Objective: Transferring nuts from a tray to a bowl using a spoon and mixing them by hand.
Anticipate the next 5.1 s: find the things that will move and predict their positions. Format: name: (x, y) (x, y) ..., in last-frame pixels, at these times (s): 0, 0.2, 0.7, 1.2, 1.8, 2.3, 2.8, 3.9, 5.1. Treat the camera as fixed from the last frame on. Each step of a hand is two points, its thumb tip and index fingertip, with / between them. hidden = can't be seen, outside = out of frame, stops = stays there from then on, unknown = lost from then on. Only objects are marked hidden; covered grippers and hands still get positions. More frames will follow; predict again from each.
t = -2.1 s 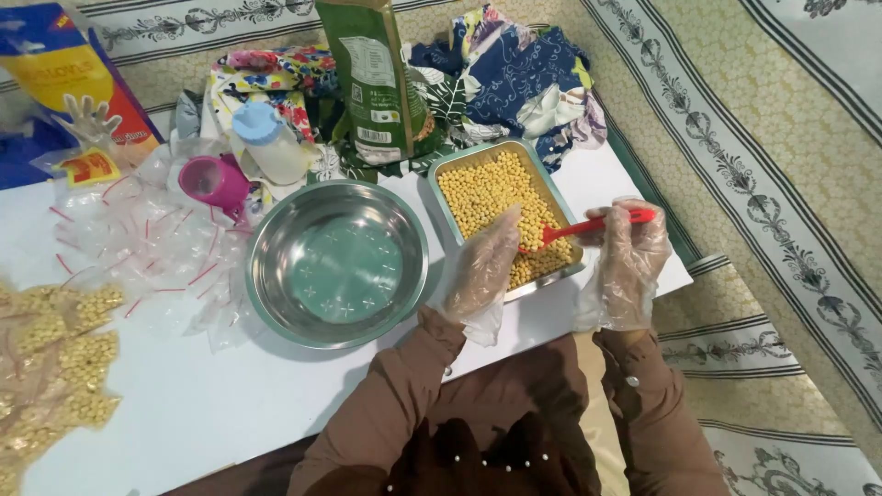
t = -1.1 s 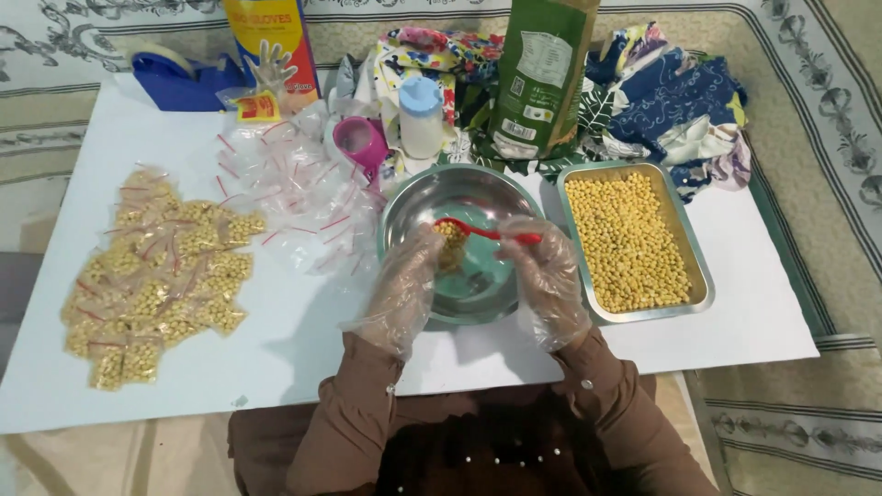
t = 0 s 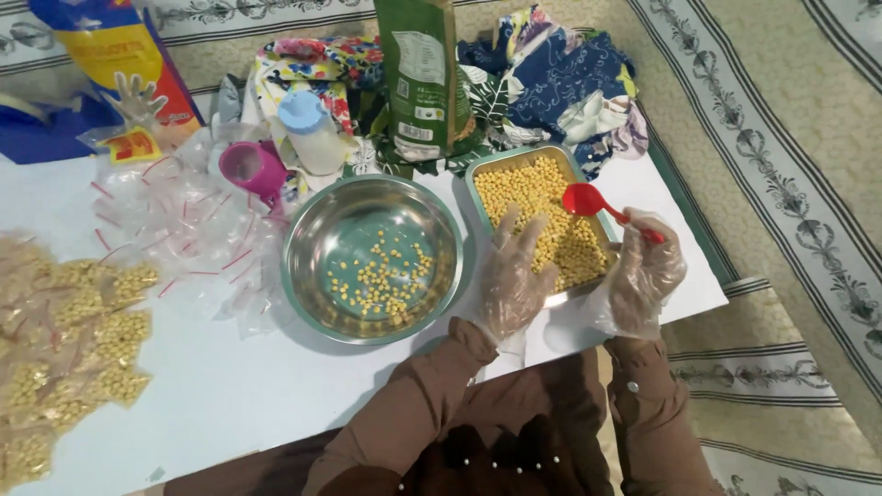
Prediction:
red plastic spoon: (609, 211) (605, 228) (614, 242) (623, 241) (618, 239) (462, 241) (372, 263) (614, 204) (629, 227)
left hand: (556, 265)/(540, 216) (567, 248)/(546, 218) (552, 249)/(559, 220) (572, 244)/(575, 229) (559, 252)/(561, 218) (414, 264)/(403, 228) (343, 273)/(328, 245) (553, 256)/(552, 223) (568, 230)/(571, 203)
right hand: (624, 221)/(629, 216) (616, 234)/(617, 228) (647, 230)/(650, 227) (667, 223)/(672, 217) (660, 217)/(663, 211) (495, 210)/(497, 203) (392, 264)/(394, 258) (636, 214)/(636, 211) (682, 206)/(677, 199)

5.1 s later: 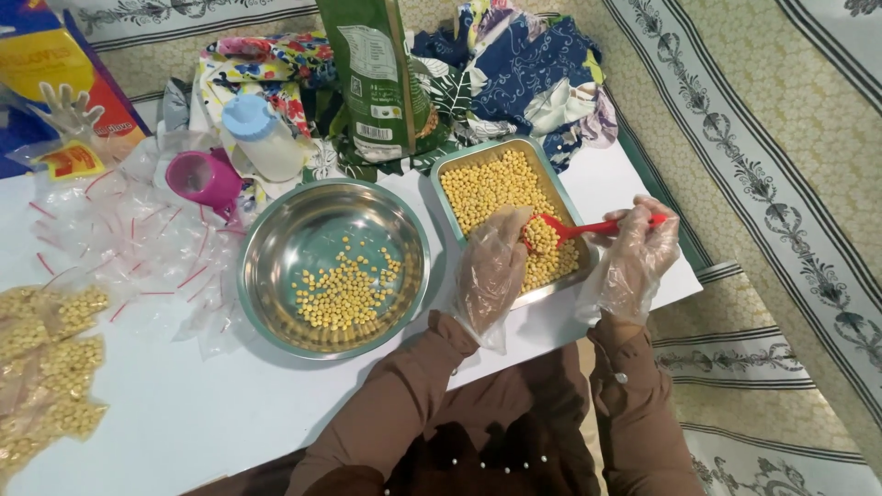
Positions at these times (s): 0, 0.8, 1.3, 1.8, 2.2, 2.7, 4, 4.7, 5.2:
red plastic spoon: (590, 229) (582, 231) (572, 230) (414, 242) (315, 270) (364, 254) (584, 248) (594, 245) (592, 244)
left hand: (526, 236)/(526, 209) (526, 254)/(525, 220) (509, 256)/(502, 213) (350, 279)/(337, 232) (273, 293)/(259, 268) (323, 271)/(299, 252) (525, 256)/(529, 237) (522, 246)/(513, 214) (527, 257)/(526, 231)
right hand: (642, 205)/(637, 196) (627, 199)/(611, 197) (628, 198)/(613, 194) (460, 199)/(445, 201) (350, 259)/(337, 264) (403, 256)/(385, 258) (619, 224)/(601, 225) (650, 222)/(632, 217) (648, 218)/(630, 216)

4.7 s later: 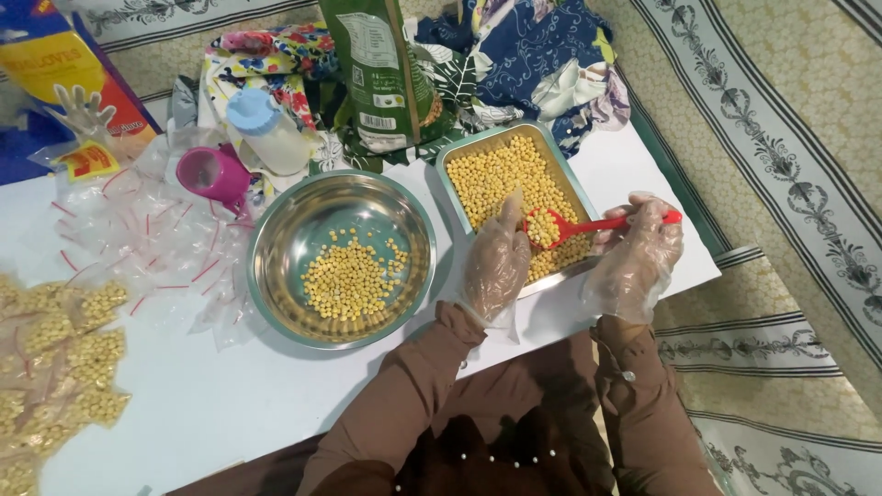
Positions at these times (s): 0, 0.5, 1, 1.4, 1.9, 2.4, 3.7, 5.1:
red plastic spoon: (595, 226) (592, 226) (495, 221) (333, 261) (332, 273) (510, 217) (591, 228) (282, 281)
left hand: (523, 231)/(514, 199) (528, 240)/(527, 215) (435, 262)/(433, 214) (317, 288)/(305, 239) (326, 268)/(320, 253) (477, 253)/(468, 218) (530, 231)/(539, 207) (285, 289)/(247, 278)
right hand: (653, 200)/(634, 196) (650, 197)/(631, 195) (555, 171)/(534, 175) (382, 226)/(363, 238) (374, 281)/(360, 273) (570, 204)/(544, 206) (647, 201)/(617, 210) (336, 249)/(319, 260)

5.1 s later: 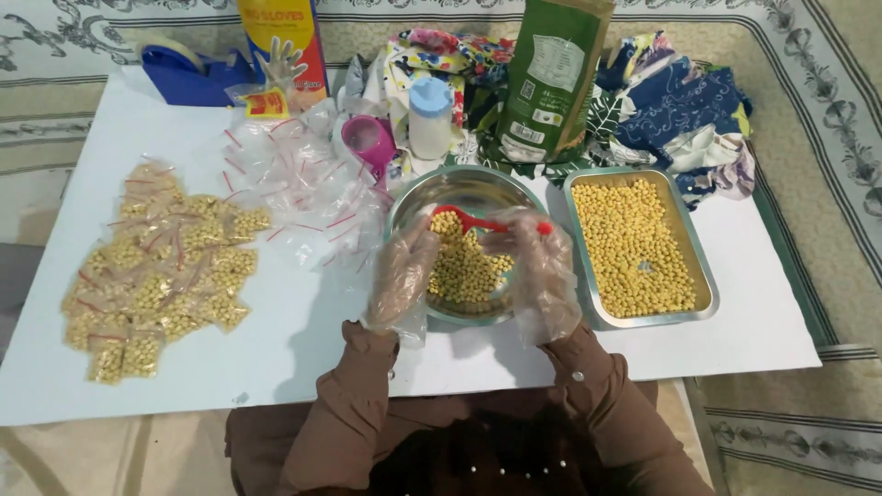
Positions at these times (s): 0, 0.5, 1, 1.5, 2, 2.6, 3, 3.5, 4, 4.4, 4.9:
red plastic spoon: (485, 225) (542, 221) (678, 210) (660, 225) (659, 233) stops
squeeze bottle with blue cap: (430, 120) (430, 120) (430, 120) (430, 120) (430, 120) (438, 122) (453, 128) (478, 154) (485, 175) (485, 147) (458, 113)
left hand: (432, 243)/(422, 220) (500, 226)/(493, 192) (635, 249)/(640, 230) (643, 263)/(633, 259) (560, 228)/(568, 207) (466, 132)/(434, 90) (472, 132)/(449, 94) (467, 188)/(456, 141) (447, 188)/(436, 157) (474, 188)/(453, 135) (480, 131)/(454, 76)
right hand: (524, 214)/(499, 220) (555, 250)/(532, 251) (674, 234)/(659, 232) (647, 269)/(644, 253) (560, 212)/(559, 198) (471, 111)/(459, 96) (458, 95)/(453, 112) (460, 116)/(487, 90) (458, 155)/(493, 102) (482, 93)/(497, 106) (464, 79)/(452, 97)

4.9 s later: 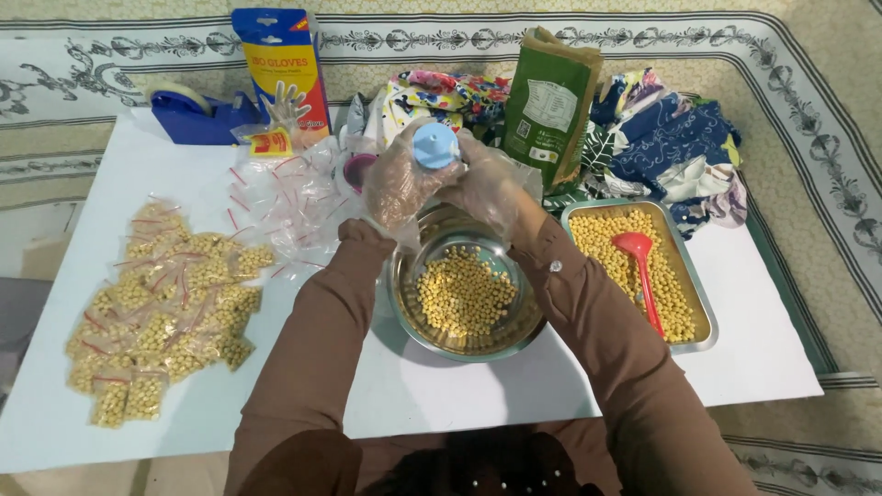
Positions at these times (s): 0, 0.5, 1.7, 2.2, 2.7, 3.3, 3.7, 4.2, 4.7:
left hand: (461, 173)/(435, 122) (466, 208)/(441, 182) (421, 255)/(425, 274) (454, 320)/(440, 268) (453, 214)/(441, 214) (451, 318)/(440, 253) (433, 284)/(437, 269) (437, 251)/(445, 235) (434, 310)/(423, 266)
right hand: (444, 126)/(434, 141) (457, 190)/(465, 168) (470, 257)/(460, 252) (465, 304)/(459, 280) (465, 289)/(453, 274) (453, 314)/(456, 231) (462, 310)/(441, 263) (441, 253)/(440, 239) (462, 329)/(438, 247)

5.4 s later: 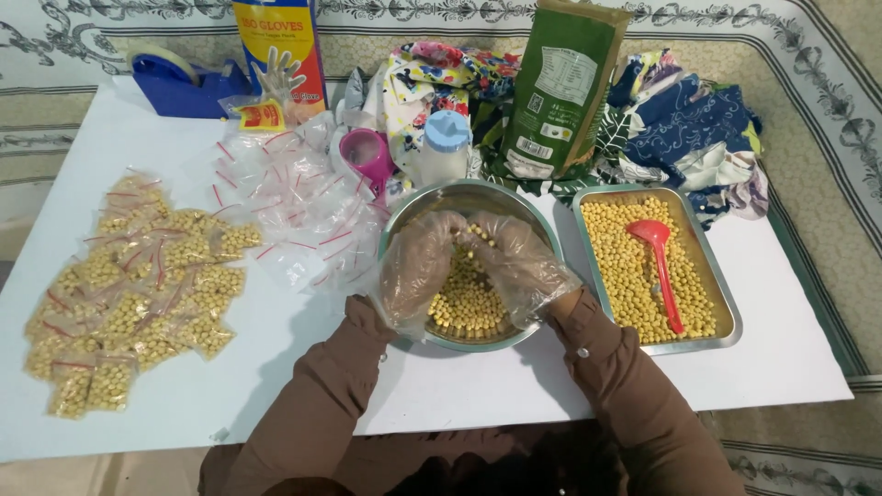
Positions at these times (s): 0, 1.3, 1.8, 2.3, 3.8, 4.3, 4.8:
left hand: (457, 232)/(468, 224) (455, 249)/(458, 234) (448, 299)/(451, 269) (453, 260)/(465, 235) (465, 242)/(464, 221) (465, 318)/(448, 262) (457, 255)/(447, 258)
right hand: (469, 243)/(458, 222) (467, 242)/(469, 231) (456, 319)/(468, 243) (476, 251)/(469, 240) (471, 241)/(471, 231) (466, 345)/(473, 268) (487, 268)/(465, 240)

